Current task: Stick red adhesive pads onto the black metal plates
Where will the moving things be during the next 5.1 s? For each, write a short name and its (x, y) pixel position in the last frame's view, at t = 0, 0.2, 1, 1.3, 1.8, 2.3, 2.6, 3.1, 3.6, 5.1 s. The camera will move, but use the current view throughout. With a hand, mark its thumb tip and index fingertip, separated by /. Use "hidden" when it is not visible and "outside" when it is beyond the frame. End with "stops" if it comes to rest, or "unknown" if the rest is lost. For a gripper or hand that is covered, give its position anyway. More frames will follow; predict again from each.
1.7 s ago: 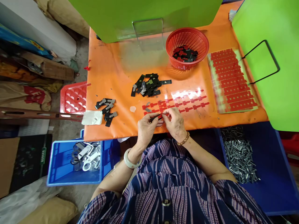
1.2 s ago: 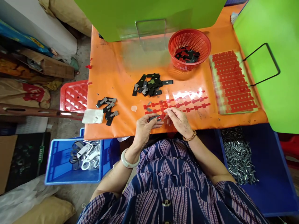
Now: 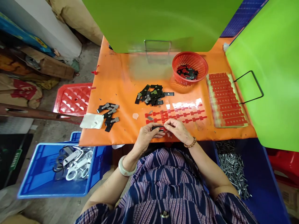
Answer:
black metal plate: (158, 126) (167, 113) hidden hidden hidden hidden hidden hidden hidden hidden
black metal plate: hidden hidden hidden (149, 93) (173, 125) (166, 134) (157, 127) (155, 119) (163, 113) (163, 114)
red adhesive pad: (161, 129) (170, 114) hidden hidden hidden hidden hidden hidden hidden hidden
left hand: (161, 127)/(160, 125) (157, 123)/(157, 119) (157, 131)/(159, 122) (153, 127)/(155, 121) (172, 124)/(172, 126) (166, 134)/(164, 136) (158, 128)/(155, 130) (156, 120)/(152, 121) (163, 114)/(163, 113) (163, 115)/(163, 114)
right hand: (163, 125)/(165, 128) (174, 110)/(176, 113) (147, 101)/(146, 101) (152, 94)/(148, 97) (181, 127)/(176, 127) (187, 125)/(184, 123) (180, 123)/(177, 122) (173, 121)/(171, 123) (173, 122)/(170, 120) (173, 125)/(173, 127)

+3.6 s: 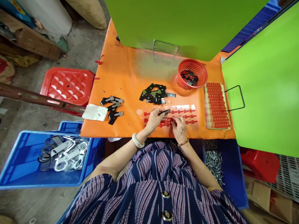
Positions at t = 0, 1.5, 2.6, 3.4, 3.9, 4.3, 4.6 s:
black metal plate: (166, 112) (165, 113) (167, 125) stops
left hand: (165, 113)/(166, 112) (165, 114)/(165, 113) (167, 128)/(167, 123) (170, 128)/(170, 123) stops
right hand: (173, 121)/(171, 119) (173, 123)/(173, 125) (175, 126)/(178, 127) stops

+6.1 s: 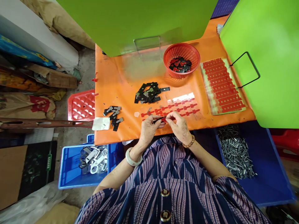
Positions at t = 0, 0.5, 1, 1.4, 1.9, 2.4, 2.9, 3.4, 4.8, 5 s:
black metal plate: (164, 89) (164, 89) (164, 89) (164, 89) (164, 89) (164, 89) (164, 89) (164, 89) (165, 97) (158, 108)
left hand: (164, 120)/(161, 118) (164, 120)/(161, 119) (164, 121)/(161, 119) (163, 121)/(161, 119) (161, 121)/(159, 119) (160, 122)/(159, 120) (163, 121)/(160, 119) (160, 121)/(159, 118) (156, 117)/(154, 117) (157, 113)/(156, 111)
right hand: (168, 119)/(168, 121) (168, 119)/(167, 121) (167, 119)/(167, 121) (166, 119)/(166, 121) (165, 117)/(167, 113) (161, 119)/(163, 122) (162, 118)/(164, 122) (161, 120)/(163, 122) (167, 99)/(170, 100) (160, 111)/(163, 112)

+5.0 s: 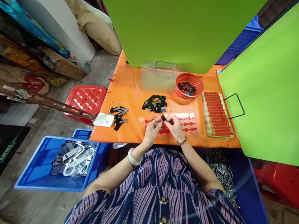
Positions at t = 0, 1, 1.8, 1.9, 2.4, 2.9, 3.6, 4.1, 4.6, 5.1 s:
black metal plate: (164, 118) (162, 134) (154, 124) (154, 124) (153, 124) (154, 124) (154, 124) (155, 125) (160, 130) (161, 130)
red adhesive pad: hidden hidden hidden hidden hidden (162, 123) (161, 124) (162, 126) (164, 131) (164, 132)
left hand: (163, 123)/(161, 121) (165, 135)/(163, 135) (155, 124)/(154, 125) (155, 124)/(154, 125) (155, 125)/(153, 125) (156, 124)/(153, 125) (156, 124)/(153, 124) (157, 126)/(156, 124) (163, 133)/(164, 128) (164, 135)/(165, 130)
right hand: (166, 121)/(168, 123) (166, 132)/(168, 133) (166, 122)/(163, 124) (166, 122)/(163, 124) (165, 123)/(163, 124) (165, 123)/(164, 125) (162, 125)/(164, 126) (164, 125)/(167, 127) (167, 131)/(170, 132) (168, 132)/(170, 133)

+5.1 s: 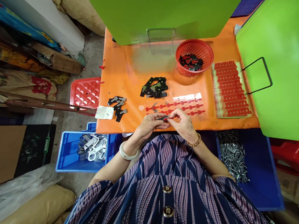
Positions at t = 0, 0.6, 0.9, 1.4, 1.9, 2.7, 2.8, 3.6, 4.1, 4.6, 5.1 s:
black metal plate: (162, 118) (162, 117) (162, 117) (161, 117) (159, 114) (158, 114) (158, 115) (158, 116) (158, 116) stops
red adhesive pad: (165, 119) (165, 118) (165, 118) (165, 118) (163, 115) (163, 115) (163, 115) (163, 116) (162, 117) (159, 118) (160, 119)
left hand: (165, 122)/(166, 116) (165, 122)/(166, 115) (165, 121)/(167, 115) (165, 121)/(166, 115) (164, 116)/(164, 113) (163, 116)/(163, 113) (164, 117)/(162, 114) (164, 117)/(162, 114) (163, 117)/(161, 115) (160, 117)/(159, 115) (161, 118)/(160, 116)
right hand: (169, 119)/(172, 120) (169, 118)/(171, 119) (169, 118)/(171, 119) (168, 118)/(171, 120) (165, 117)/(166, 119) (168, 114)/(167, 115) (168, 114)/(168, 109) (168, 116)/(168, 108) (167, 115)/(166, 110) (169, 113)/(169, 112) (161, 114)/(163, 118)

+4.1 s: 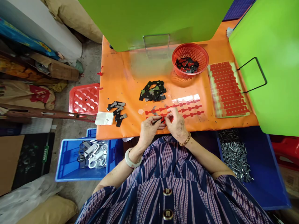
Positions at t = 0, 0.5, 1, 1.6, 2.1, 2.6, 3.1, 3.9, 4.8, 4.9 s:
black metal plate: (158, 119) (155, 120) (157, 121) (158, 118) (162, 113) hidden hidden hidden hidden hidden
black metal plate: hidden hidden hidden hidden hidden hidden hidden (155, 82) (151, 112) (150, 112)
left hand: (163, 120)/(161, 117) (160, 120)/(159, 118) (161, 121)/(160, 119) (162, 119)/(161, 119) (159, 117)/(157, 114) (157, 117)/(156, 116) (157, 117)/(155, 116) (157, 117)/(156, 116) (152, 113)/(150, 113) (151, 112)/(148, 112)
right hand: (166, 118)/(166, 112) (169, 115)/(169, 114) (161, 117)/(163, 121) (160, 120)/(164, 121) (167, 109)/(170, 110) (167, 89)/(169, 90) (152, 88)/(149, 86) (158, 83)/(156, 85) (173, 114)/(171, 115) (171, 115)/(169, 115)

